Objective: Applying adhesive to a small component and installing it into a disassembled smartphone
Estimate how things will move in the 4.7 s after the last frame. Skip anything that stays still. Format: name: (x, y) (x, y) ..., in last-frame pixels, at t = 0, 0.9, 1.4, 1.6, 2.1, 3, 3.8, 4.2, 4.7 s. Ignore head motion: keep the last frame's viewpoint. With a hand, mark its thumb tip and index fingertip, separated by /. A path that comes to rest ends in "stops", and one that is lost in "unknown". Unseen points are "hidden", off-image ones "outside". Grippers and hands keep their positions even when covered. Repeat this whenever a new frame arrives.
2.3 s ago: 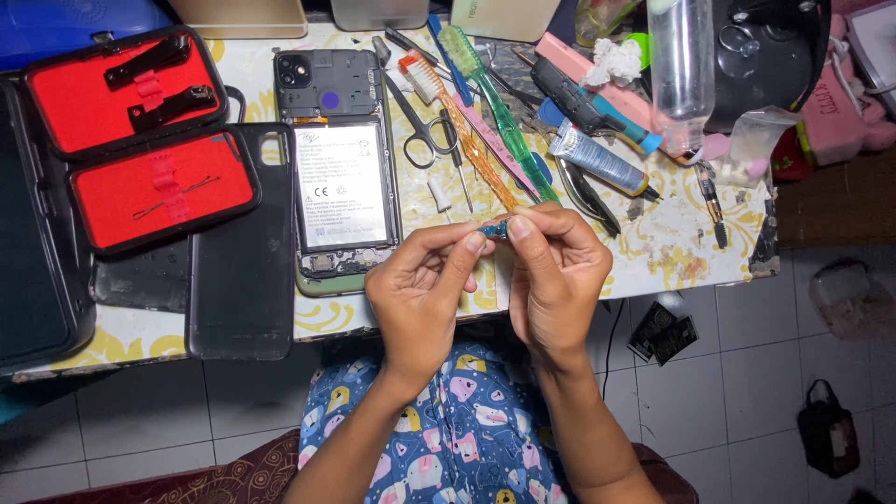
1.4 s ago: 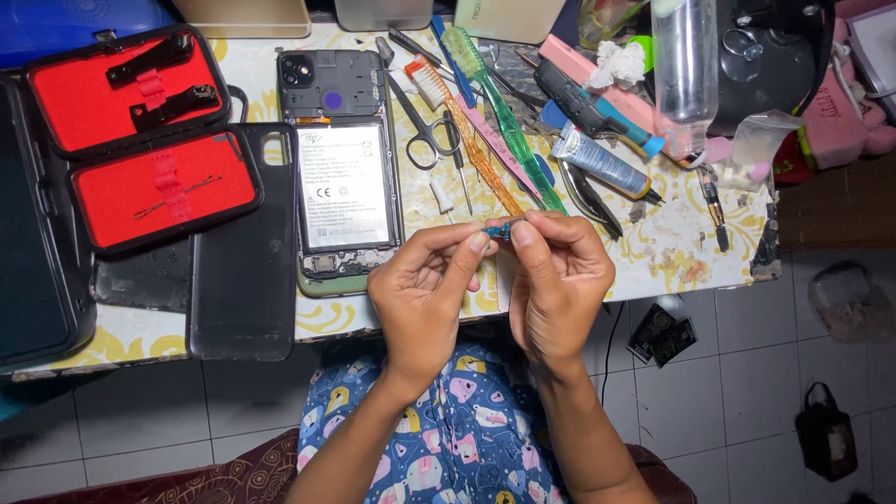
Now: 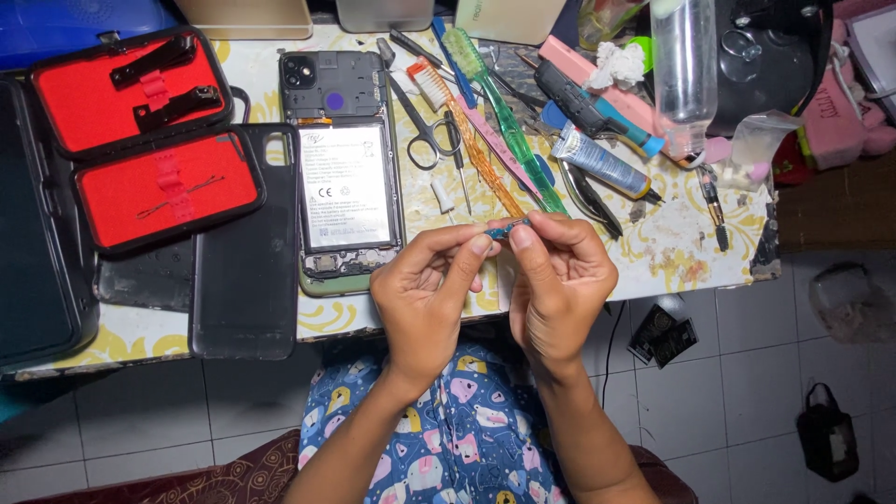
small blue circuit board: (504, 230) (462, 276) (466, 276) (466, 277) (475, 270) (499, 263) (457, 264) (445, 268) (445, 269)
disassembled smartphone with exposed battery: (343, 172) (343, 172) (343, 172) (343, 172) (343, 172) (343, 172) (361, 177) stops
left hand: (490, 238)/(488, 224) (445, 287)/(443, 273) (453, 292)/(442, 281) (455, 295)/(444, 279) (455, 295)/(443, 276) (393, 321)/(339, 294) (415, 294)/(421, 276) (426, 300)/(418, 276) (427, 289)/(420, 277)
right hand: (525, 233)/(537, 222) (482, 275)/(491, 268) (486, 278)/(499, 266) (488, 277)/(500, 266) (499, 272)/(512, 260) (527, 263)/(537, 251) (483, 261)/(495, 247) (475, 259)/(484, 246) (487, 261)/(475, 247)

